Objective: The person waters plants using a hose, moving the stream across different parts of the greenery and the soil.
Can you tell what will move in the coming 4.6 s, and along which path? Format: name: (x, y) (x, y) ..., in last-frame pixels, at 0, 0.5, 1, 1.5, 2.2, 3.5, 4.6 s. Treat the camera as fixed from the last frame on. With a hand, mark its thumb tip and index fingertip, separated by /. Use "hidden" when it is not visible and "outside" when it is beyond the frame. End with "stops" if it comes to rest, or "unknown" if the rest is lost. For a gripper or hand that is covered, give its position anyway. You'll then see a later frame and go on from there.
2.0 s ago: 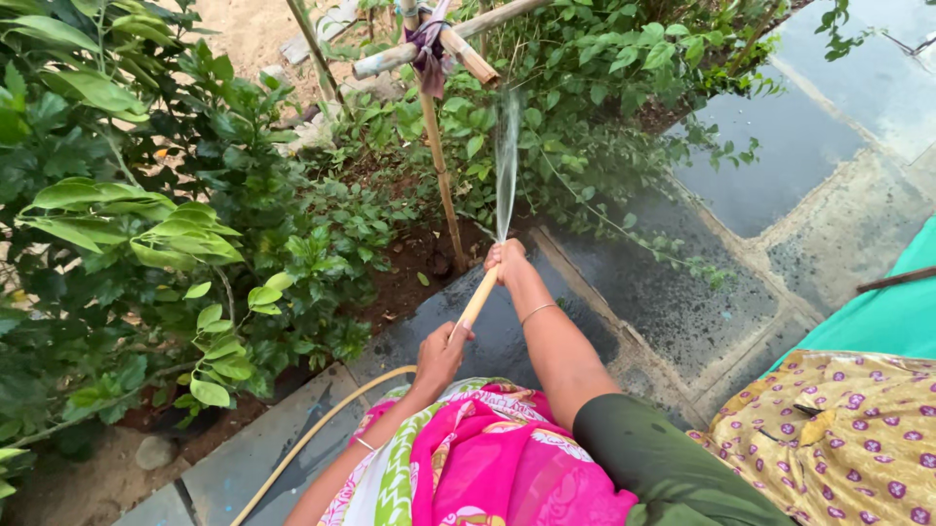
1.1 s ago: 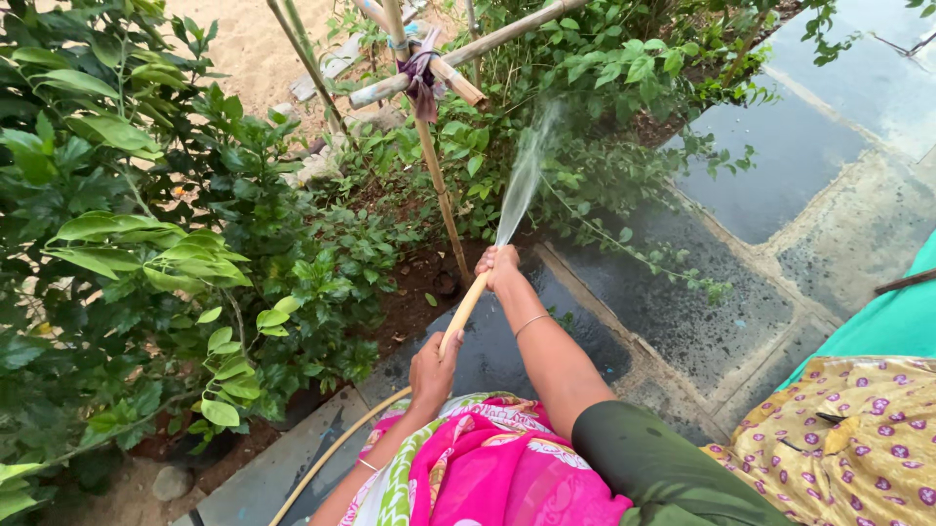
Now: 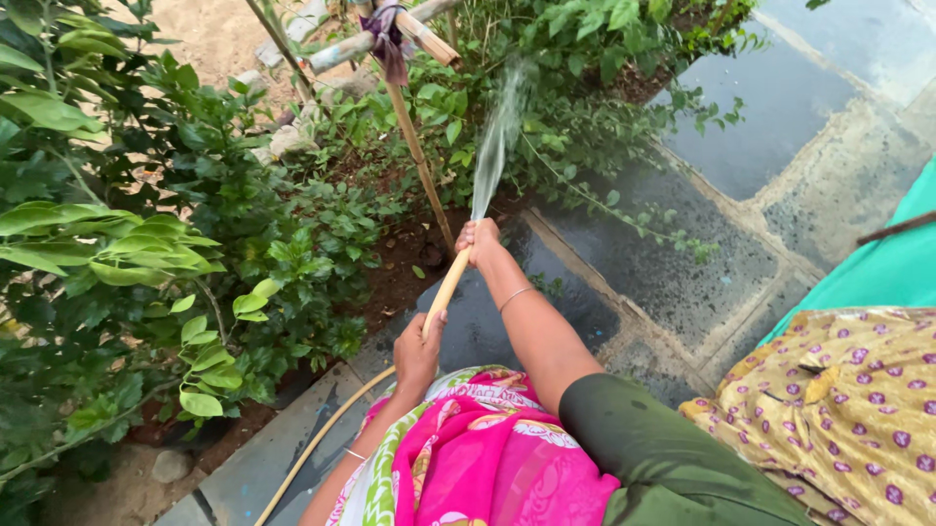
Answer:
yellow garden hose: (442, 298) (446, 301) (453, 299) (445, 302) (448, 307) (438, 313) (381, 311)
left hand: (442, 313)/(438, 330) (447, 316)/(443, 331) (452, 317)/(447, 330) (445, 321)/(440, 336) (447, 327)/(443, 340) (429, 335)/(423, 353) (357, 339)/(352, 353)
right hand: (475, 223)/(473, 224) (479, 227)/(478, 229) (480, 229)/(481, 231) (476, 231)/(477, 232) (479, 232)/(481, 234) (475, 236)/(472, 238) (444, 239)/(439, 243)

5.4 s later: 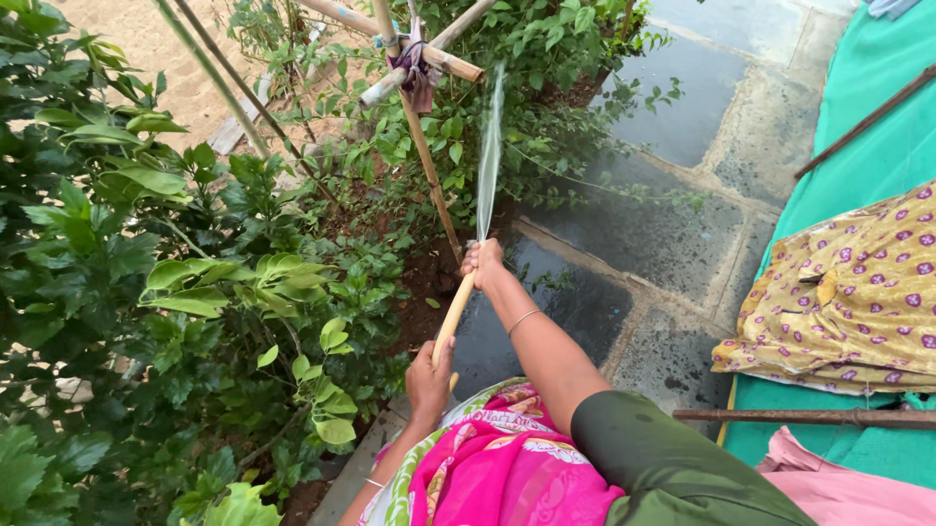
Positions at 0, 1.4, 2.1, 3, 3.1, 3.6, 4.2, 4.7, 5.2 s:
yellow garden hose: (450, 320) (511, 257) (522, 256) (530, 255) stops
left hand: (450, 340)/(445, 357) (526, 265)/(519, 279) (539, 263)/(529, 281) (547, 264)/(536, 283) stops
right hand: (480, 245)/(478, 246) (524, 193)/(523, 194) (532, 194)/(532, 195) (542, 192)/(540, 195) stops

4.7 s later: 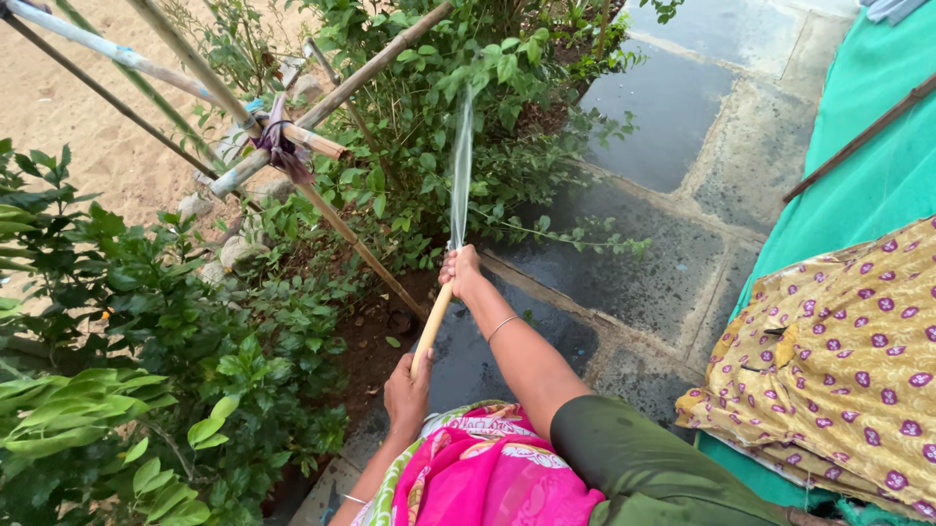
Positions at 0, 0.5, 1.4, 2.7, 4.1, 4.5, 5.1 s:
yellow garden hose: (430, 329) (430, 329) (426, 332) (417, 330) (351, 373) (337, 376) (285, 335)
left hand: (429, 352)/(426, 369) (429, 353)/(425, 367) (426, 354)/(423, 370) (416, 352)/(416, 366) (336, 404)/(337, 410) (314, 408)/(317, 412) (248, 370)/(255, 375)
right hand: (460, 250)/(455, 254) (459, 251)/(454, 256) (455, 251)/(450, 256) (447, 249)/(443, 255) (385, 296)/(380, 299) (378, 296)/(372, 299) (350, 243)/(345, 245)

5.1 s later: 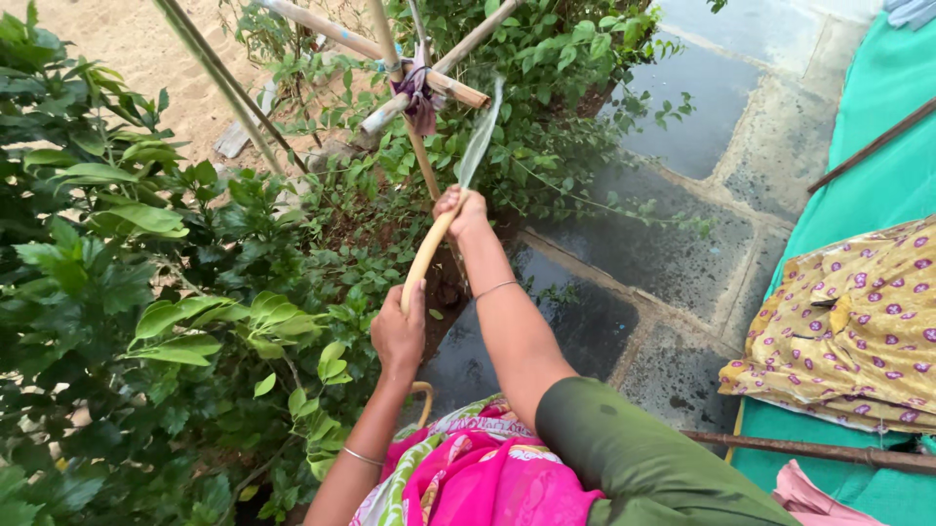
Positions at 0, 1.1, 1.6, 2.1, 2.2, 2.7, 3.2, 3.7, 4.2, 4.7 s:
yellow garden hose: (418, 266) (443, 293) (491, 282) (510, 280) (514, 279) (513, 277) (506, 274) (505, 287) (501, 285) (506, 279)
left hand: (418, 283)/(413, 293) (451, 322)/(443, 328) (506, 307)/(496, 316) (531, 302)/(518, 310) (535, 301)/(522, 310) (535, 297)/(522, 305) (525, 297)/(512, 308) (523, 309)/(512, 318) (520, 306)/(508, 314) (526, 300)/(513, 310)
right hand: (458, 189)/(457, 188) (463, 209)/(461, 210) (496, 202)/(499, 204) (510, 204)/(513, 205) (513, 203)/(515, 205) (512, 202)/(514, 201) (505, 198)/(508, 200) (501, 212)/(505, 214) (498, 211)/(501, 212) (502, 206)/(505, 206)

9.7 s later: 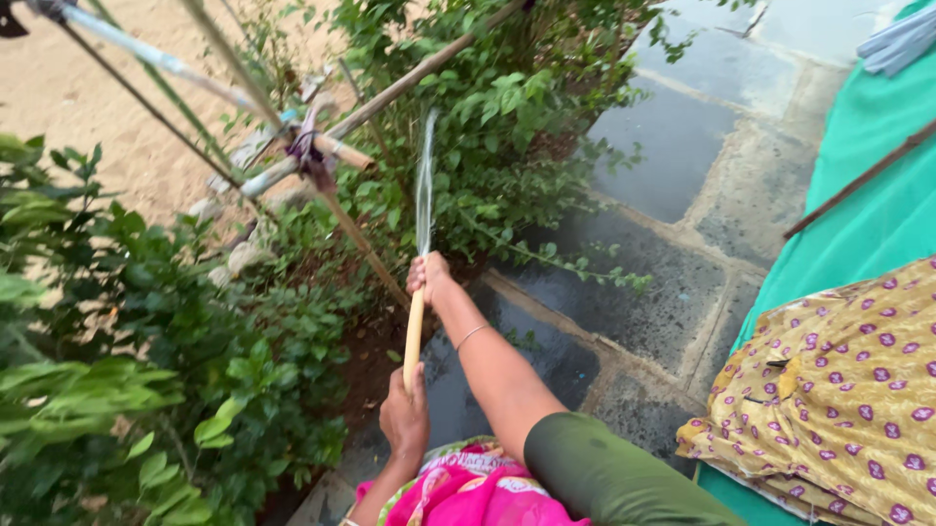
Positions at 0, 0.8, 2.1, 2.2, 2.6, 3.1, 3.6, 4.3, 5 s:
yellow garden hose: (412, 340) (345, 384) (349, 395) (351, 392) (348, 368) (359, 324) (367, 302) (354, 260) (247, 262)
left hand: (417, 369)/(410, 371) (337, 411)/(337, 416) (319, 428)/(320, 429) (320, 427)/(320, 423) (323, 406)/(325, 398) (349, 357)/(351, 354) (364, 334)/(360, 329) (357, 294)/(348, 288) (231, 294)/(220, 280)
right hand: (422, 257)/(422, 260) (372, 302)/(371, 303) (395, 318)/(387, 323) (395, 315)/(389, 319) (406, 272)/(395, 280) (411, 223)/(397, 230) (407, 199)/(395, 209) (393, 140)/(379, 154) (333, 135)/(315, 146)

